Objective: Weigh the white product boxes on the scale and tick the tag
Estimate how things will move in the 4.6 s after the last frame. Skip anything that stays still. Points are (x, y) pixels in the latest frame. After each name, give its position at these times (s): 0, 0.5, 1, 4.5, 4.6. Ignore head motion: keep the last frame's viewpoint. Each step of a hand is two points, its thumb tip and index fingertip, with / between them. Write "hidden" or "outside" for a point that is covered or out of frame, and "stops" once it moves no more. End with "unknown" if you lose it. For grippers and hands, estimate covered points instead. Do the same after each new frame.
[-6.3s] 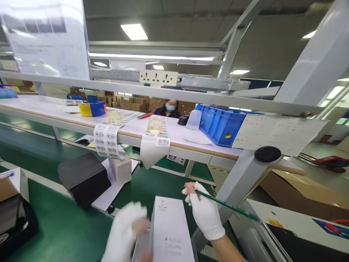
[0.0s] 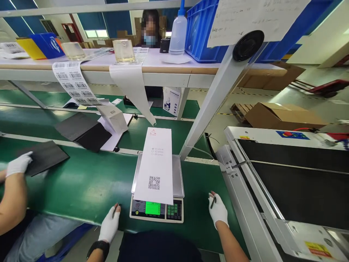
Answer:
green pencil: (213, 202) (218, 161) (220, 146) (215, 178) (213, 166)
left hand: (119, 205)/(119, 203) (122, 169)/(124, 165) (129, 165)/(132, 161) unknown
right hand: (210, 193)/(209, 190) (200, 158)/(194, 168) (195, 143)/(189, 153) (200, 172)/(197, 181) (197, 163)/(194, 173)

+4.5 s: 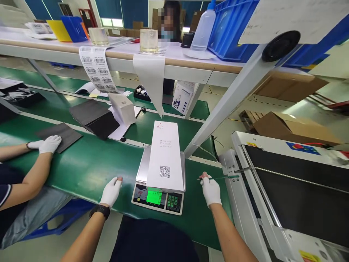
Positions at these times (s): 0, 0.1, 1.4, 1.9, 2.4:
green pencil: (219, 178) (220, 165) (195, 117) (194, 116) (200, 122)
right hand: (204, 170)/(199, 178) (204, 160)/(199, 170) (176, 117)/(176, 124) (176, 116)/(175, 124) (185, 98)/(181, 99)

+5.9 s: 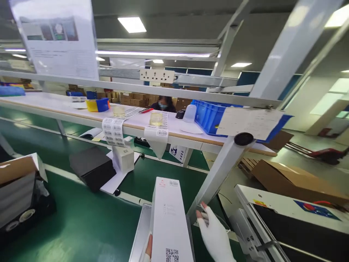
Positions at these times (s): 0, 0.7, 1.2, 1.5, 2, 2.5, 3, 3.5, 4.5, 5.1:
white product box: hidden (162, 227) (162, 229) (163, 236) (165, 236) (167, 239) (169, 239) (168, 234) (169, 200) (170, 233)
black plastic tray of parts: hidden hidden hidden hidden hidden hidden hidden (172, 222) (174, 218) outside
right hand: (198, 214)/(198, 202) (175, 227)/(181, 176) (191, 237)/(193, 192) (173, 238)/(169, 227) (175, 236)/(170, 232) (178, 240)/(170, 239) outside (188, 230)/(193, 221) (200, 205)/(198, 199) outside

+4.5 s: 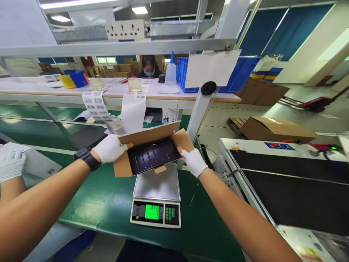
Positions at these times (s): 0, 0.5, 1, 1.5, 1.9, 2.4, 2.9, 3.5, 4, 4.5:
white product box: (153, 149) (160, 172) (162, 172) (162, 168) (164, 169) (167, 179) (163, 168) (155, 158) stops
black plastic tray of parts: (153, 156) (176, 198) (161, 200) (167, 196) (177, 203) (181, 225) (177, 204) (167, 185) (174, 195) (177, 196)
black foam sheet: hidden hidden hidden hidden (173, 191) (171, 186) (168, 180) (158, 166) stops
left hand: (132, 147)/(132, 144) (157, 195)/(160, 182) (156, 187)/(156, 180) (157, 188)/(156, 182) (156, 187)/(153, 180) (165, 207)/(165, 195) (160, 184)/(154, 176) (152, 169)/(146, 163) stops
right hand: (177, 149)/(178, 147) (189, 192)/(190, 196) (167, 191)/(171, 188) (168, 190)/(171, 185) (181, 206)/(182, 204) (188, 206)/(182, 206) (185, 220)/(188, 212) (173, 194)/(175, 189) (185, 207)/(187, 206) (188, 208)/(190, 208)

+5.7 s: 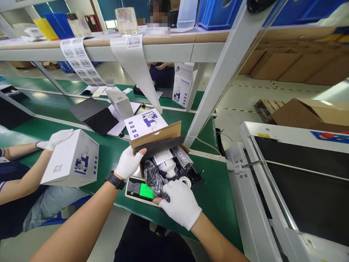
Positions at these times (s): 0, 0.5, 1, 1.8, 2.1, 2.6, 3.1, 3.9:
black plastic tray of parts: (170, 173) (169, 177) (169, 177) (169, 176) (167, 175) (170, 174) (169, 177) (162, 178)
left hand: (145, 147)/(143, 142) (144, 148)/(141, 142) (144, 147)/(140, 143) (144, 148)/(139, 140) (145, 149)/(140, 145) (145, 149)/(142, 147) (145, 148)/(140, 150) (143, 144)/(141, 136)
right hand: (158, 193)/(167, 193) (183, 153)/(183, 155) (180, 156)/(184, 152) (206, 161)/(204, 160) (176, 182)/(179, 175) (162, 197)/(173, 192) (156, 199)/(163, 200) (166, 162)/(167, 156)

